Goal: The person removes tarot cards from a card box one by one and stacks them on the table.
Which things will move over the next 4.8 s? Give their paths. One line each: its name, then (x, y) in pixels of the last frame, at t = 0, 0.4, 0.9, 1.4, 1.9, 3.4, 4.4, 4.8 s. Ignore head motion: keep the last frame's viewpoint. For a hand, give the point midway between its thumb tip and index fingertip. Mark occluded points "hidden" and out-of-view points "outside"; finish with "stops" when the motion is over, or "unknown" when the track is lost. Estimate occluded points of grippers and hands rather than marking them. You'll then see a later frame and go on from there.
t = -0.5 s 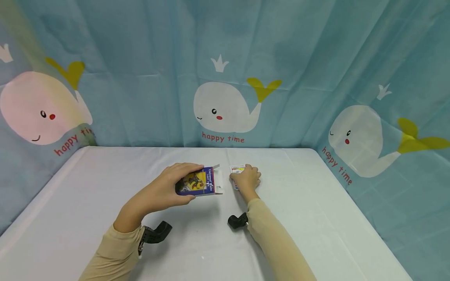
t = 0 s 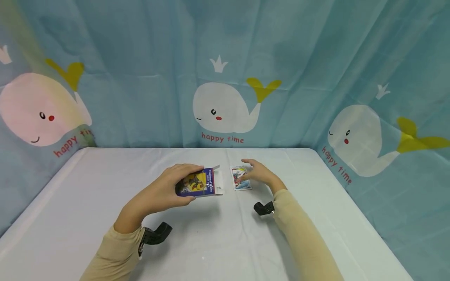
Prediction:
right hand: (235, 169) (235, 178) (234, 178) (231, 177) (239, 174) (237, 170) (218, 181) (215, 182)

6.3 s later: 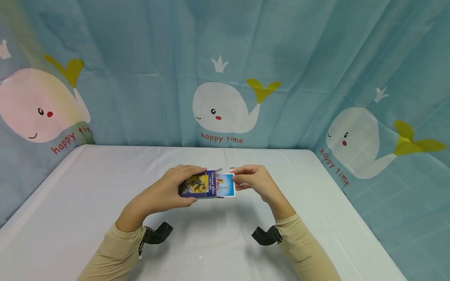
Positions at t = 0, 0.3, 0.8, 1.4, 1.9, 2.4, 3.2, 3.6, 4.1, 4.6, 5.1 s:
tarot card with blue sky and pale figure: (221, 186) (224, 187) (230, 188) (230, 193) (239, 183) (242, 172) (240, 172) (238, 173) stops
right hand: (227, 177) (231, 178) (242, 182) (243, 198) (250, 194) (249, 185) (245, 182) (243, 182) (241, 185) stops

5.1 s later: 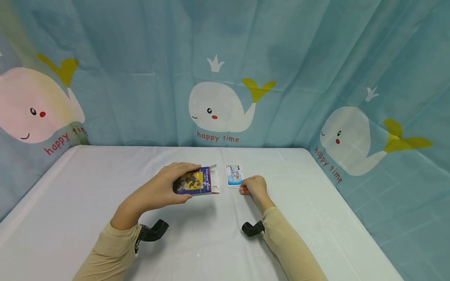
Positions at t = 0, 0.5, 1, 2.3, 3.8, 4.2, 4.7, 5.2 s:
tarot card with yellow edge and orange figure with wands: hidden hidden hidden hidden (218, 183) (222, 183) (226, 187) (231, 190)
right hand: (239, 185) (238, 184) (237, 183) (219, 175) (215, 176) (229, 175) (237, 179) (247, 188)

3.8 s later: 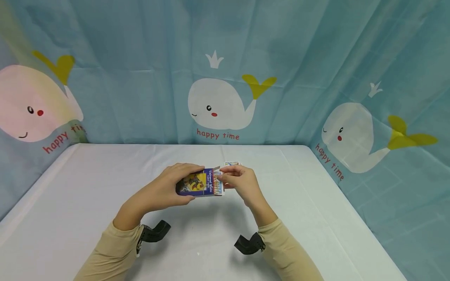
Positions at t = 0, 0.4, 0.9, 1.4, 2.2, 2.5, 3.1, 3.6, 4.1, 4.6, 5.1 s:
tarot card with yellow edge and orange figure with wands: (217, 182) (221, 182) (225, 185) (230, 188) (243, 175) (242, 168) (238, 166) (234, 169) (234, 171) (232, 171) (230, 170)
right hand: (214, 174) (229, 173) (237, 178) (246, 187) (255, 184) (251, 178) (244, 175) (239, 177) (239, 180) stops

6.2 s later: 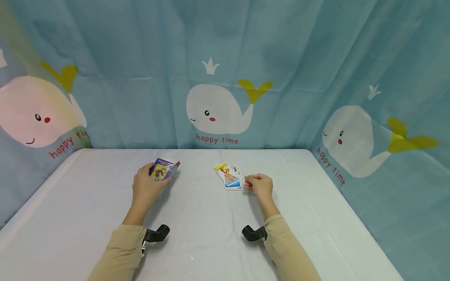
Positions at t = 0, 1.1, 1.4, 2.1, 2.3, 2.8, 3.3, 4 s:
purple tarot card box: (160, 173) (160, 182) stops
left hand: (154, 172) (155, 173) (186, 167) (219, 171) (222, 171) (216, 169) (221, 174) (227, 177)

